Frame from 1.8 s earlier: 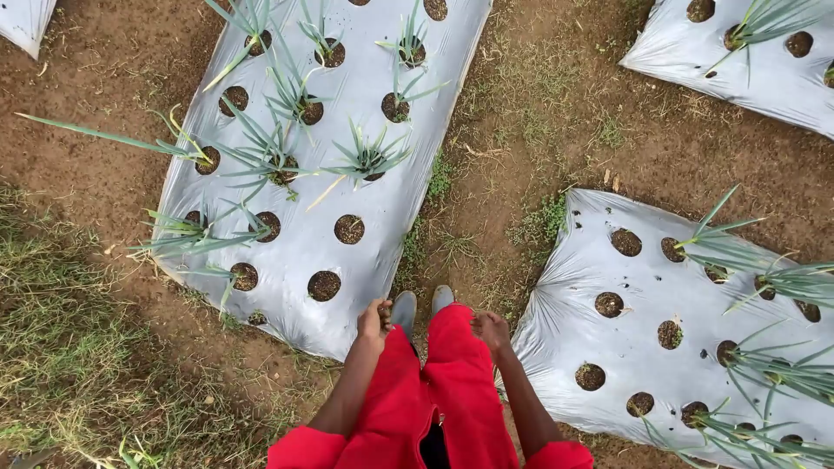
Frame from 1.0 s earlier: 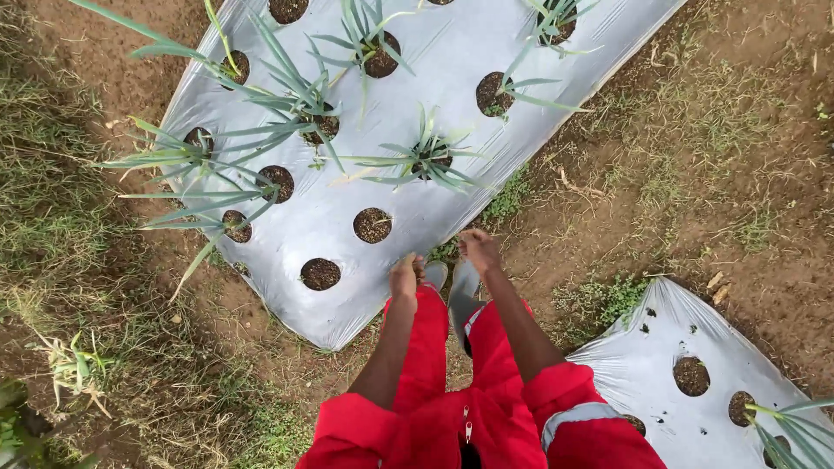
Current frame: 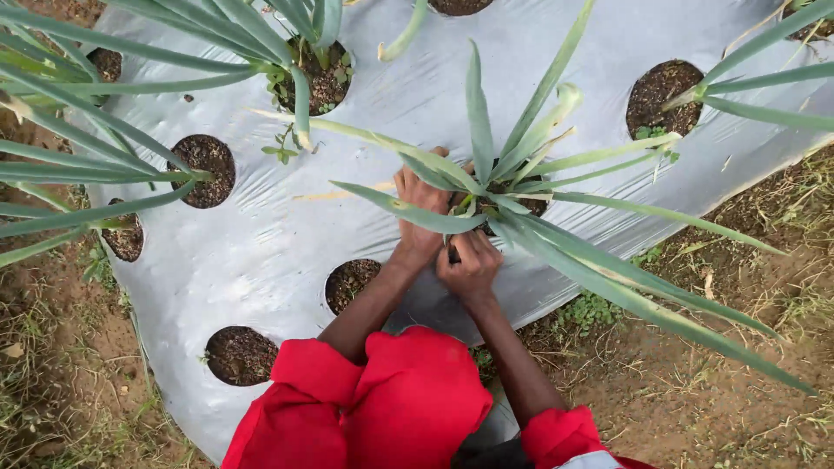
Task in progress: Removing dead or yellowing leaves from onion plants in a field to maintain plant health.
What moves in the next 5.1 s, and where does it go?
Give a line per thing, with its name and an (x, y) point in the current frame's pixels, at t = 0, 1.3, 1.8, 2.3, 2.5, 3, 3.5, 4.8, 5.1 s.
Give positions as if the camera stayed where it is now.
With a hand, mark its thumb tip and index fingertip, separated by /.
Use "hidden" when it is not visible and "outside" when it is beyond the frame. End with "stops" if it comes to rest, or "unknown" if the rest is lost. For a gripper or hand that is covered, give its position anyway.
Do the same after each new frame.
dry tan onion leaf: (341, 194) (341, 194) (349, 200) (346, 231) (363, 246) (370, 247) (372, 252) (373, 278) (384, 270)
left hand: (466, 186)/(476, 165) (438, 183)/(440, 181) (466, 227)/(446, 221) (449, 246)/(448, 247) (459, 268)/(460, 265) (456, 250)/(459, 270) (485, 246)/(483, 236) (484, 234)/(480, 237) (488, 257)/(489, 253)
right hand: (454, 240)/(452, 253) (469, 229)/(469, 219) (484, 225)/(471, 237) (481, 221)/(470, 232) (474, 218)/(462, 219) (473, 246)/(472, 248) (488, 271)/(476, 275) (488, 242)/(480, 256) (490, 246)/(477, 256)

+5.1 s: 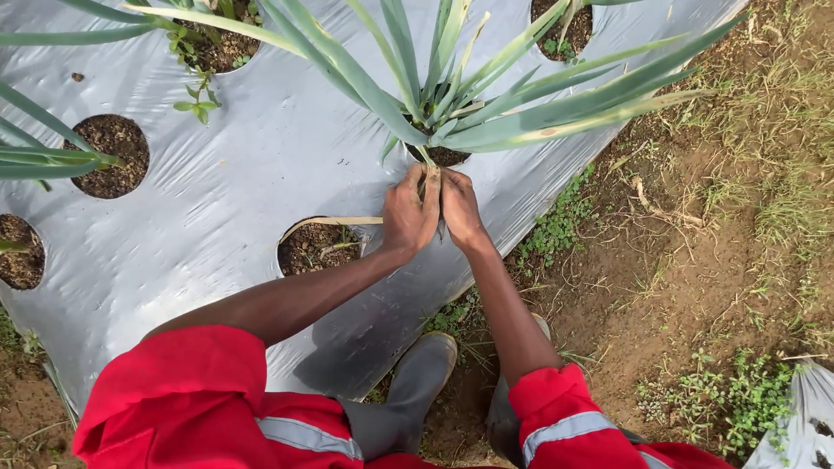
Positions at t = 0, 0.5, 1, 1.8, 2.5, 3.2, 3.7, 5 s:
dry tan onion leaf: (332, 221) (444, 223) (468, 198) (511, 153) hidden hidden hidden hidden
pale yellow-green onion leaf: (451, 36) (451, 36) (451, 36) (451, 36) (451, 36) (451, 36) (451, 36) outside
left hand: (435, 177)/(435, 177) (541, 166)/(548, 164) (535, 220)/(535, 231) (590, 81)/(591, 111) (609, 30)/(599, 78) (476, 57)/(470, 45) (469, 89)/(464, 75) (501, 12)/outside
right hand: (435, 175)/(424, 185) (568, 159)/(565, 154) (588, 53)/(585, 82) outside/(488, 5) (490, 29)/(488, 38) (480, 57)/(478, 59) (497, 65)/(467, 66) outside

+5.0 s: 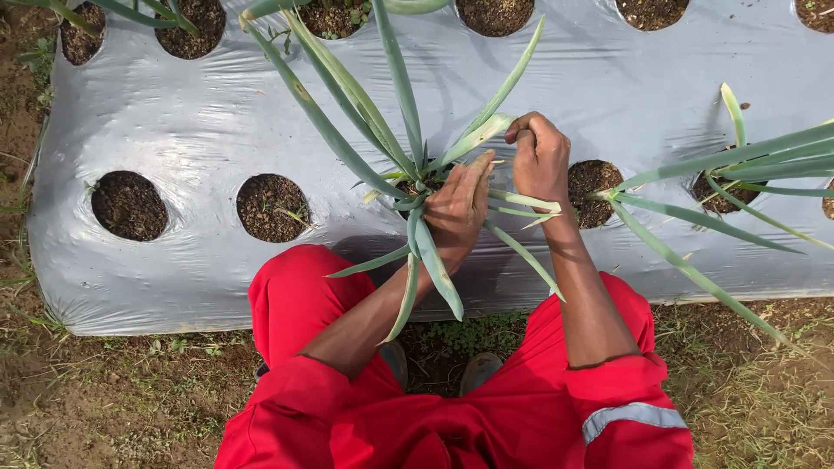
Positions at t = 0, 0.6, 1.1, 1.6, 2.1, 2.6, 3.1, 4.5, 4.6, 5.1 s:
pale yellow-green onion leaf: (482, 133) (488, 140) (499, 156) (499, 161) (494, 181) (520, 185) (561, 166) (534, 182) (530, 184) (535, 176)
left hand: (491, 171)/(496, 148) (475, 157)/(471, 139) (490, 164)/(493, 151) (490, 171)/(492, 153) (488, 177)/(494, 161) (482, 179)/(493, 161) (522, 238)/(522, 214) (545, 165)/(550, 187) (548, 167)/(549, 182) (556, 177)/(551, 186)
right hand: (529, 126)/(508, 132) (542, 137)/(561, 119) (493, 164)/(491, 147) (498, 163)/(510, 170) (499, 156)/(509, 183) (540, 140)/(549, 152) (594, 128)/(605, 155) (526, 201)/(517, 192) (523, 208)/(517, 201) (551, 220)/(558, 190)

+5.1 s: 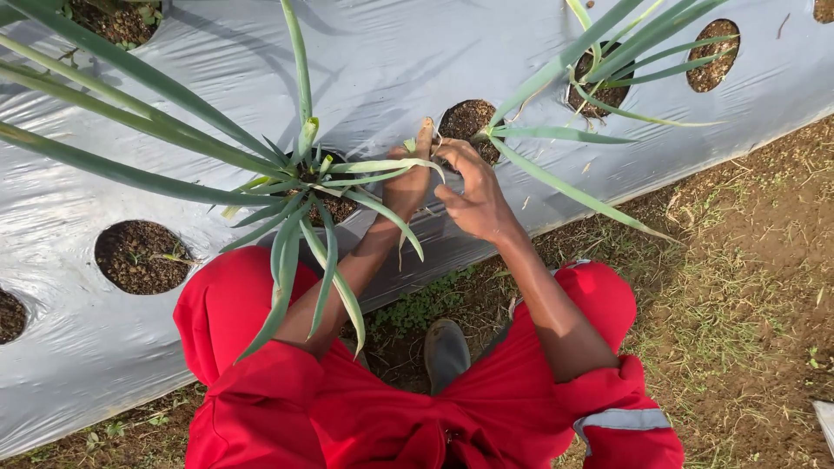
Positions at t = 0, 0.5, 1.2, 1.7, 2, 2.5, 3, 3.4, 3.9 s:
dry tan onion leaf: (401, 248) (407, 254) (385, 258) (394, 254) (392, 255) (405, 257) (411, 245) (418, 249) (410, 255)
pale yellow-green onion leaf: (410, 146) (455, 170) (456, 166) (450, 160) (436, 163) (432, 160) (415, 151) (441, 157) (456, 165)
left hand: (431, 140)/(434, 150) (471, 179)/(443, 146) (427, 161)/(442, 144) (439, 166)/(436, 137) (449, 171)/(436, 160) (451, 153)/(453, 165) (433, 158)/(429, 174) (452, 168)/(433, 159) (455, 175)/(449, 154)
right hand: (437, 187)/(433, 155) (470, 195)/(486, 197) (467, 198)/(467, 190) (455, 173)/(465, 171) (457, 177)/(461, 163) (456, 178)/(452, 182) (465, 196)/(459, 190) (463, 213)/(464, 201) (455, 214)/(457, 200)

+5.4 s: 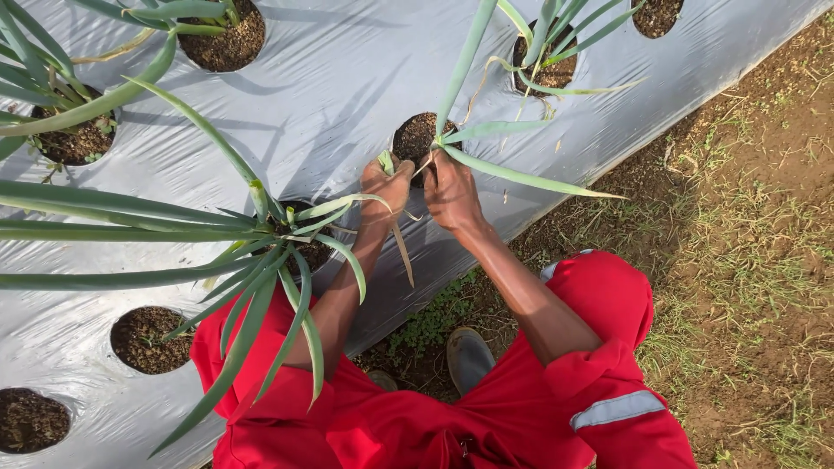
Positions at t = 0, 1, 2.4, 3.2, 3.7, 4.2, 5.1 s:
dry tan onion leaf: (403, 254) hidden hidden (500, 181) (496, 177) (499, 167) (507, 173)
pale yellow-green onion leaf: (386, 163) (457, 177) (476, 85) (478, 83) (475, 87) (486, 72) (484, 84)
thin withered onion leaf strand: (482, 79) (482, 79) hidden (523, 97) (516, 103) (524, 97) (522, 115)
left hand: (407, 168)/(402, 175) (484, 167)/(487, 177) (488, 72)/(485, 91) (498, 72)/(483, 91) (492, 77)/(474, 100) (502, 81)/(498, 91) (493, 85)/(489, 90)
right hand: (432, 179)/(423, 176) (484, 209)/(482, 207) (508, 83)/(489, 87) (521, 81)/(523, 89) (512, 75)/(505, 81) (525, 83)/(517, 95) (535, 97)/(515, 108)

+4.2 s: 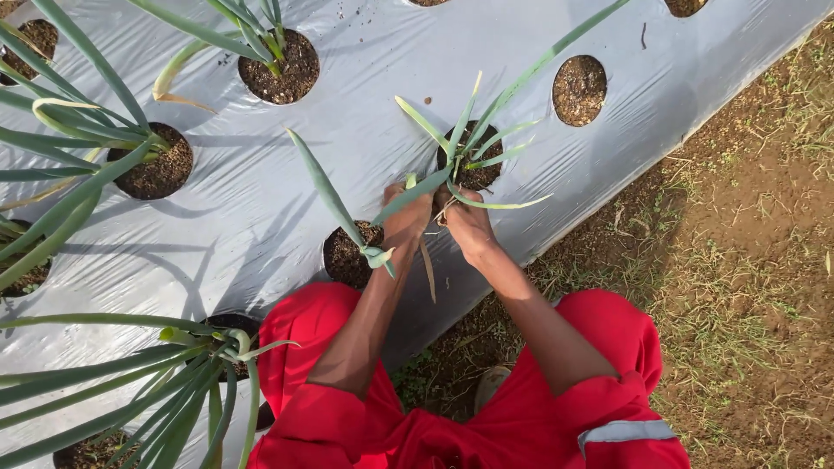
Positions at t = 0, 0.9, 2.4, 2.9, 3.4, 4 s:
dry tan onion leaf: (429, 271) (438, 276) (445, 280) (449, 273) (448, 273) (434, 271)
pale yellow-green onion leaf: (410, 181) (410, 192) (431, 191) hidden hidden (395, 187)
thin withered onion leaf strand: (440, 214) (448, 221) (459, 247) (462, 235) (455, 233) hidden
left hand: (425, 191)/(425, 196) (416, 195)/(416, 196) (464, 169)/(452, 177) (445, 197)/(448, 188) (463, 196)/(443, 195) (408, 185)/(411, 195)
right hand: (444, 196)/(437, 208) (460, 201)/(443, 210) (470, 195)/(466, 186) (470, 194)/(459, 202) (466, 192)/(461, 210) (467, 176)/(460, 196)

